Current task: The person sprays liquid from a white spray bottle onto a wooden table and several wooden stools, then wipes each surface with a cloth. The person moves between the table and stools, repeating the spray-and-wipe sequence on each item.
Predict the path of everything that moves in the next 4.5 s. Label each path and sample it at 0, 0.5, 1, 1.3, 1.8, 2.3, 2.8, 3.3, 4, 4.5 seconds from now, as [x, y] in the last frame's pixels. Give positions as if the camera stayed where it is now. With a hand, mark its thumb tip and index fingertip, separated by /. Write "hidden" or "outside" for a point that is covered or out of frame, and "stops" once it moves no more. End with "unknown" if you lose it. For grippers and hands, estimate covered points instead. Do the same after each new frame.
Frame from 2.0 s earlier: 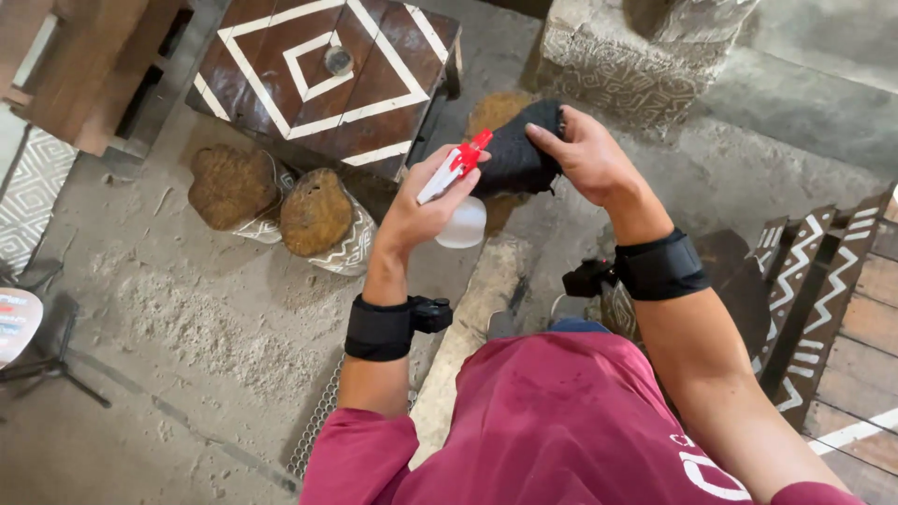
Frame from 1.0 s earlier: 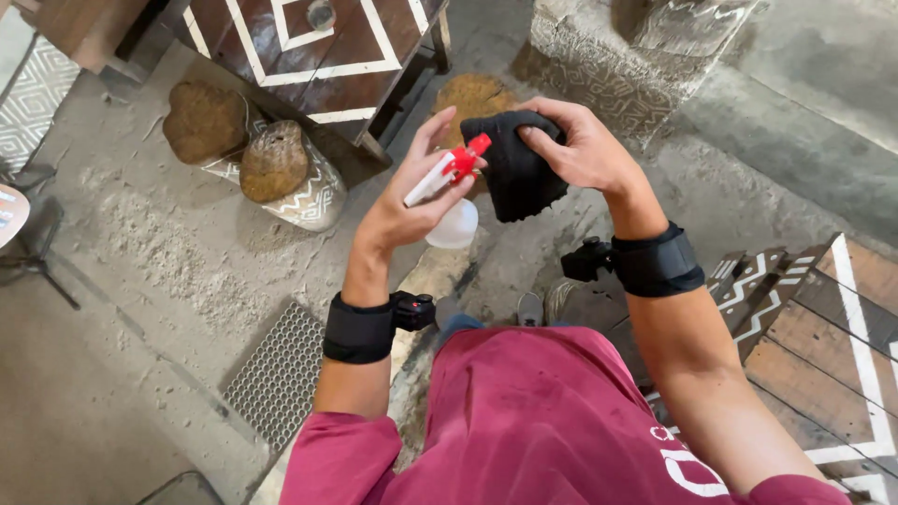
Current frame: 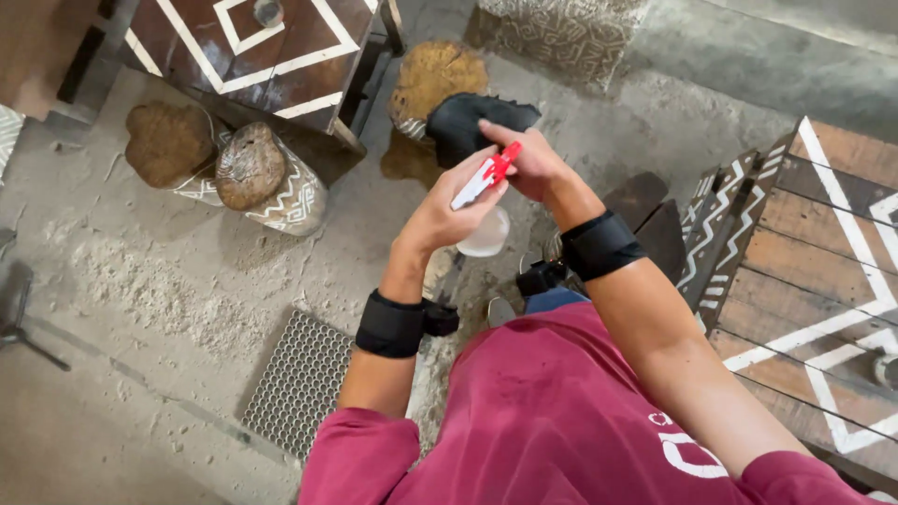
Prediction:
white spray bottle with red nozzle: [480, 199] [463, 218] [537, 209] [612, 215] [689, 226] [696, 240] [615, 326] [564, 367] [698, 397] [660, 391]
black cloth: [473, 125] [512, 178] [686, 121] [778, 119] [703, 181] [718, 204] [646, 279] [676, 295] [695, 359] [784, 326]
left hand: [504, 188]/[503, 152] [478, 205]/[480, 188] [548, 190]/[546, 173] [619, 191]/[612, 175] [703, 209]/[700, 192] [711, 233]/[709, 211] [633, 315]/[634, 297] [579, 354]/[579, 334] [722, 385]/[711, 354] [677, 374]/[669, 354]
right hand: [490, 127]/[478, 145] [512, 171]/[494, 170] [699, 112]/[677, 112] [791, 108]/[764, 108] [711, 174]/[683, 178] [736, 187]/[698, 214] [666, 247]/[639, 257] [720, 281]/[661, 270] [710, 329]/[670, 327] [828, 322]/[787, 303]

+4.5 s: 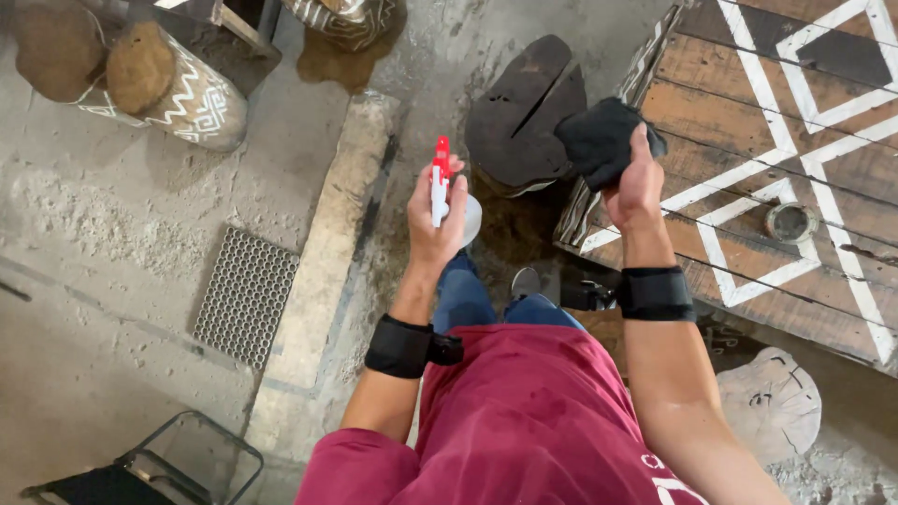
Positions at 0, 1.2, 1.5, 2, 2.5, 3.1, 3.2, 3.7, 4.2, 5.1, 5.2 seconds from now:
white spray bottle with red nozzle: [448, 201] [488, 154] [488, 148] [490, 142] [465, 124] [457, 112] [457, 112] [462, 110] [472, 101] [450, 125] [453, 129]
black cloth: [605, 142] [556, 148] [552, 147] [554, 119] [537, 90] [566, 60] [569, 56] [552, 55] [525, 75] [495, 97] [486, 110]
left hand: [462, 181]/[453, 161] [505, 141]/[497, 139] [504, 136]/[495, 135] [510, 133]/[496, 140] [480, 112]/[471, 113] [472, 99]/[464, 100] [472, 100]/[464, 100] [476, 98]/[468, 95] [485, 87]/[480, 83] [458, 109]/[454, 107] [463, 113]/[458, 111]
right hand: [641, 127]/[609, 116] [574, 144]/[568, 136] [567, 142]/[562, 133] [564, 111]/[562, 108] [508, 111]/[525, 85] [540, 68]/[559, 45] [543, 64]/[562, 41] [527, 71]/[534, 46] [512, 98]/[511, 73] [479, 122]/[475, 98] [474, 139]/[468, 116]

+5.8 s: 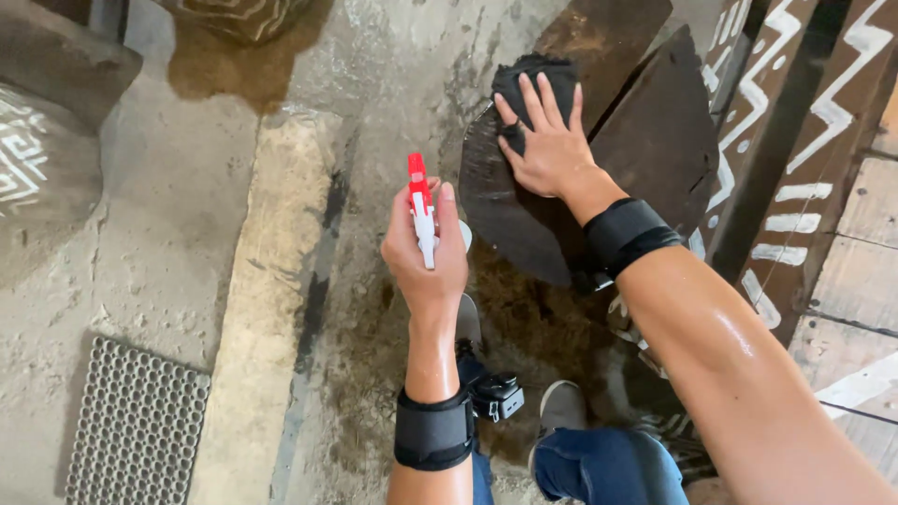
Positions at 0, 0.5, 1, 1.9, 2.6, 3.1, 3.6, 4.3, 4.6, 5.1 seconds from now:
white spray bottle with red nozzle: [428, 227] [453, 238] [427, 258] [503, 317] [592, 394] [645, 289] [641, 260] [559, 317] [533, 285] [503, 269]
black cloth: [535, 98] [499, 188] [579, 94] [562, 201] [730, 280] [777, 296] [783, 231] [664, 182] [684, 123] [692, 55]
left hand: [443, 188]/[429, 181] [469, 204]/[457, 198] [441, 225]/[429, 217] [520, 279]/[507, 263] [641, 374]/[630, 350] [704, 282]/[664, 259] [691, 243]/[646, 256] [594, 294]/[578, 280] [573, 253]/[556, 237] [537, 235]/[522, 225]
right hand: [501, 147]/[495, 98] [496, 247]/[470, 212] [543, 135]/[552, 85] [550, 251]/[537, 206] [821, 281]/[730, 236] [833, 296]/[785, 242] [825, 234]/[785, 197] [607, 199]/[638, 150] [631, 144]/[676, 91] [650, 88]/[662, 38]

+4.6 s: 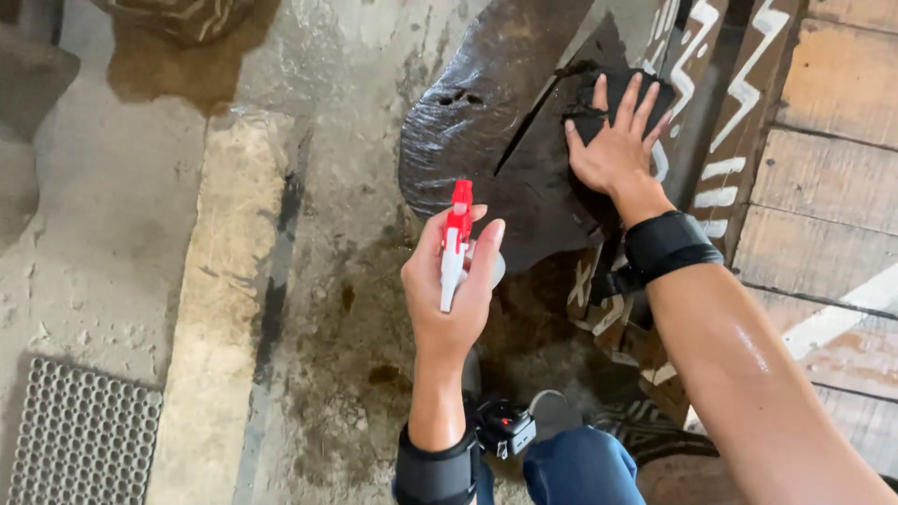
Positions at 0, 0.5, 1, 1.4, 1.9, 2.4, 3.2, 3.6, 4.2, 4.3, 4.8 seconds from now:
white spray bottle with red nozzle: [459, 262] [430, 249] [457, 281] [489, 288] [463, 311] [425, 326] [416, 315] [420, 345] [433, 370] [426, 371] [402, 362]
black cloth: [617, 108] [620, 42] [551, 144] [556, 154] [616, 126] [620, 136] [562, 162] [512, 172] [579, 184] [579, 188] [523, 210]
left hand: [494, 227]/[480, 213] [461, 213]/[449, 205] [488, 248]/[479, 240] [520, 256]/[507, 244] [493, 278]/[479, 267] [453, 290]/[442, 278] [442, 283]/[431, 276] [442, 314]/[429, 306] [456, 336]/[440, 326] [449, 339]/[434, 328] [422, 326]/[409, 318]
right hand: [569, 130]/[608, 77] [584, 75]/[593, 27] [524, 192]/[513, 148] [538, 190]/[529, 145] [584, 166]/[592, 117] [573, 170]/[593, 124] [513, 191]/[526, 141] [480, 218]/[481, 170] [546, 209]/[549, 166] [544, 218]/[553, 174] [482, 237]/[498, 191]

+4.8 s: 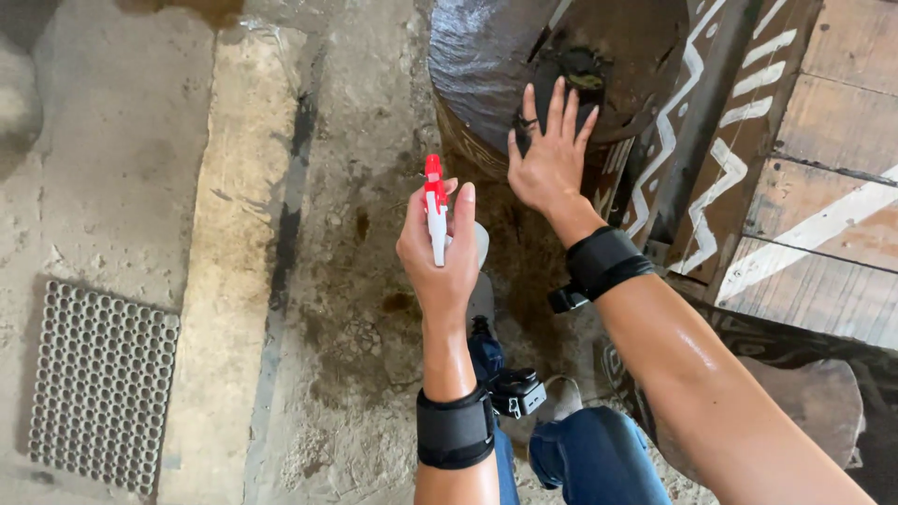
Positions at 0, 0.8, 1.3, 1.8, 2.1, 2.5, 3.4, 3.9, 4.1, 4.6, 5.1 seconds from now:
white spray bottle with red nozzle: [443, 227] [410, 316] outside hidden hidden hidden hidden hidden hidden hidden hidden
black cloth: [557, 105] [461, 206] [658, 465] hidden hidden hidden hidden hidden hidden hidden hidden
left hand: [466, 187]/[451, 185] [436, 267]/[418, 251] outside unknown
right hand: [513, 138]/[532, 85] [490, 177]/[461, 188] [761, 434]/[644, 406] unknown

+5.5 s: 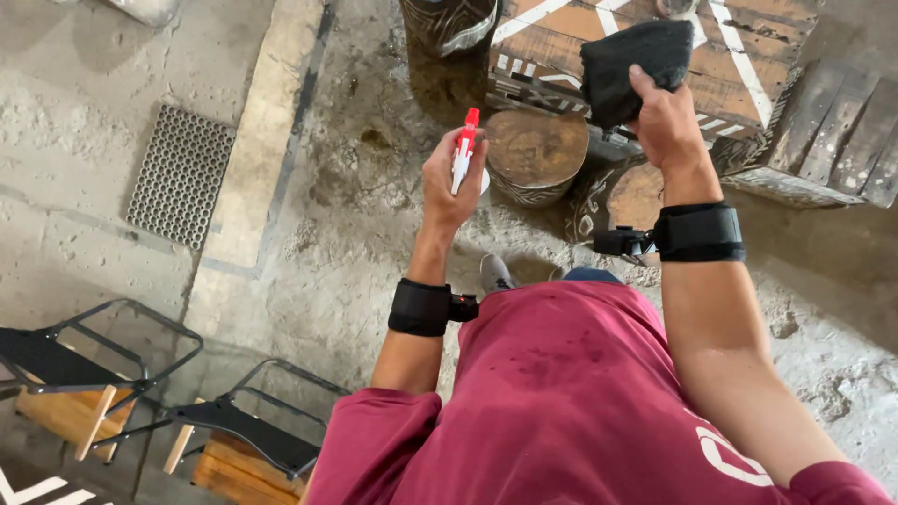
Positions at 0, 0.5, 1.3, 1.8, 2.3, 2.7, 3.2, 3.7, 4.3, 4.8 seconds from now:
white spray bottle with red nozzle: [466, 163] [540, 182] [542, 183] [538, 182] [504, 166] [478, 166] [486, 171] [510, 182] [500, 182] [472, 193]
black cloth: [634, 70] [658, 85] [610, 123] [598, 131] [559, 139] [521, 117] [504, 128] [564, 125] [565, 145] [502, 134]
left hand: [483, 144]/[479, 134] [558, 166]/[548, 157] [558, 173]/[546, 177] [554, 173]/[541, 182] [517, 155]/[507, 159] [488, 152]/[481, 157] [495, 158]/[488, 162] [520, 164]/[512, 166] [510, 164]/[501, 167] [479, 176]/[472, 181]
right hand: [637, 69]/[625, 64] [669, 81]/[657, 72] [613, 121]/[610, 115] [596, 129]/[596, 127] [531, 148]/[553, 125] [497, 130]/[507, 105] [489, 153]/[483, 130] [545, 139]/[547, 117] [539, 152]/[554, 129] [481, 156]/[482, 133]

